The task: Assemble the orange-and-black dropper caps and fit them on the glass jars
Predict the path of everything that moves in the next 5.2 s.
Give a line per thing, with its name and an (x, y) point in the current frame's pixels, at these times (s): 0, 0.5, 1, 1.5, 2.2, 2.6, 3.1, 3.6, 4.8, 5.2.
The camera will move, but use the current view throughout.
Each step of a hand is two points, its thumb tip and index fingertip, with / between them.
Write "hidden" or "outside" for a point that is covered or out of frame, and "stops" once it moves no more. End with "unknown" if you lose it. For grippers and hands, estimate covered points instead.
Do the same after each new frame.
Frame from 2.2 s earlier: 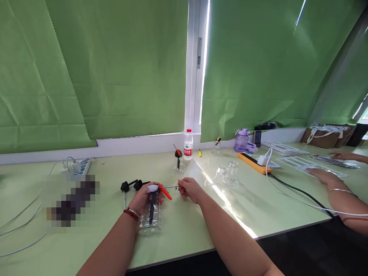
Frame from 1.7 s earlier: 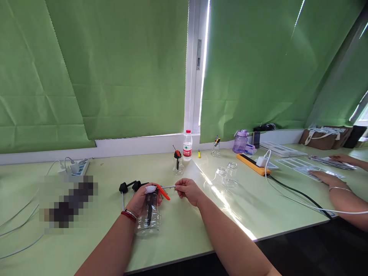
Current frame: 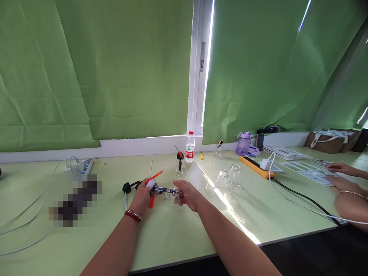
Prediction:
clear ribbed jar: (171, 195) (171, 186) (172, 188) (172, 189) (172, 197) (243, 193) (232, 186) (228, 184) stops
black pump cap with metal spout: (151, 187) (151, 187) (151, 187) (152, 188) (154, 189) (150, 187) (153, 189) (152, 189) (161, 196) (161, 198)
orange plastic lever: (156, 175) (154, 173) (154, 173) (156, 173) (160, 177) (155, 173) (159, 175) (159, 177) (167, 213) (167, 214)
left hand: (156, 179)/(155, 184) (155, 179)/(154, 186) (155, 179)/(155, 184) (155, 179)/(156, 186) (158, 181)/(157, 187) (153, 178)/(151, 186) (156, 180)/(155, 187) (157, 180)/(155, 189) (170, 201)/(163, 202) (171, 204)/(164, 205)
right hand: (173, 181)/(175, 186) (174, 190)/(177, 173) (182, 179)/(175, 187) (177, 193)/(177, 176) (178, 207)/(171, 189) (234, 196)/(249, 185) (225, 197)/(232, 186) (218, 193)/(220, 179) (178, 195)/(176, 199) (178, 198)/(175, 194)

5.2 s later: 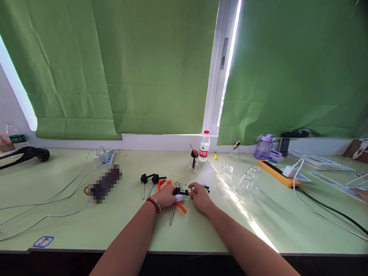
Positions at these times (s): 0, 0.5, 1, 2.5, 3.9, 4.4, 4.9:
black pump tube: (186, 192) (189, 191) (189, 190) (189, 190) (205, 187) (203, 190) (200, 192)
right hand: (191, 194)/(189, 189) (191, 193)/(189, 190) (191, 193)/(189, 190) (192, 193)/(189, 189) (208, 192)/(206, 188) (209, 189)/(210, 190) (198, 196)/(200, 194)

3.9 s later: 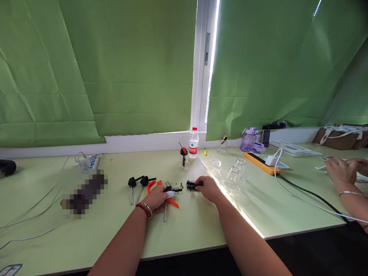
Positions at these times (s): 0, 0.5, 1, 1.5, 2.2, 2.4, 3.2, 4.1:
black pump cap with metal spout: (168, 189) (168, 189) (168, 189) (168, 190) (159, 179) (157, 178) (158, 179) (171, 201)
orange plastic lever: (173, 203) (173, 203) (173, 203) (173, 203) (165, 189) (164, 189) (163, 191) (160, 215)
black pump tube: (194, 185) (193, 188) (189, 190) (190, 189) hidden hidden hidden (197, 189)
left hand: (175, 193)/(170, 198) (176, 193)/(169, 197) (175, 193)/(170, 198) (175, 193)/(170, 198) (164, 178)/(162, 185) (161, 177)/(160, 183) (163, 180)/(162, 182) (169, 209)/(173, 206)
right hand: (198, 188)/(196, 185) (199, 186)/(200, 187) (188, 194)/(190, 191) (187, 190)/(188, 180) (187, 187)/(184, 177) (181, 199)/(177, 195) (176, 195)/(176, 188) (172, 190)/(175, 196)

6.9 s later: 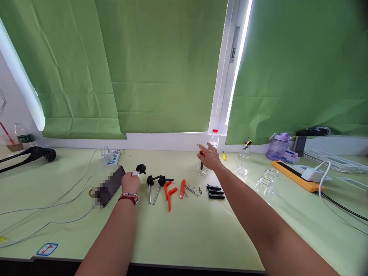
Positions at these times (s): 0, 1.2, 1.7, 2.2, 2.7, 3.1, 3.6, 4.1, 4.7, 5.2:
black pump cap with metal spout: (141, 169) (139, 181) stops
clear ribbed jar: (202, 169) (196, 224) (173, 216) (174, 214) (173, 214) (173, 214) (173, 215) (174, 212) stops
black pump cap with orange lever: (202, 154) (195, 195) (176, 185) (178, 186) (177, 187) (178, 187) (178, 188) (177, 186) stops
small brass nozzle tip: hidden (203, 173) (203, 182) (202, 185) (202, 187) (202, 186) (202, 188) (204, 186) (206, 185) (201, 189)
left hand: (137, 176)/(138, 176) (204, 226)/(207, 190) (179, 192)/(186, 188) (182, 186)/(184, 185) (182, 186)/(183, 186) (182, 186)/(184, 187) (183, 186)/(184, 188) (181, 185)/(183, 186) (179, 183)/(181, 184) (179, 183)/(181, 184)
right hand: (199, 154)/(200, 146) (191, 208)/(190, 184) (202, 175)/(204, 185) (201, 183)/(203, 186) (202, 184)/(203, 188) (203, 183)/(202, 187) (201, 185)/(203, 190) (206, 193)/(203, 187) (206, 190)/(206, 187) (204, 192)/(200, 193)

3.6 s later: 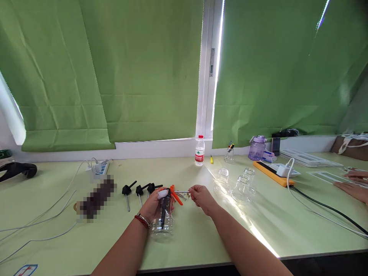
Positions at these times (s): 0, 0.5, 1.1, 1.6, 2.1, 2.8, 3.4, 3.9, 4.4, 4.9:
clear ribbed jar: (162, 221) (162, 218) (161, 215) (161, 216) (161, 215) (162, 213) (181, 199) (179, 197) (181, 199) (183, 198)
left hand: (169, 191)/(171, 192) (168, 190)/(170, 191) (166, 188)/(169, 189) (166, 188)/(168, 189) (166, 189)/(168, 190) (164, 187)/(167, 188) (166, 185)/(166, 193) stops
right hand: (188, 189)/(190, 193) (193, 196)/(190, 191) (193, 193)/(194, 190) (192, 195)/(188, 196) (193, 192)/(189, 195) (190, 192)/(191, 196) (185, 193)/(185, 192) (185, 203)/(184, 185) (186, 216)/(181, 190) (187, 209)/(177, 201)

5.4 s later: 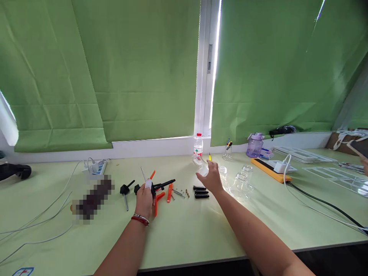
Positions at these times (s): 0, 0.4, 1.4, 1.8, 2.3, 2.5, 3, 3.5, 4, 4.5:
black pump cap with orange lever: (151, 188) (152, 189) (163, 187) (168, 194) (173, 197) (175, 197) stops
left hand: (151, 180)/(153, 190) (155, 180)/(152, 191) (163, 187)/(161, 180) (178, 194)/(173, 196) (180, 201)/(179, 197) (182, 200)/(179, 199) stops
right hand: (198, 172)/(206, 160) (200, 174)/(208, 166) (182, 186)/(178, 189) (185, 191)/(187, 199) (190, 197)/(185, 195) stops

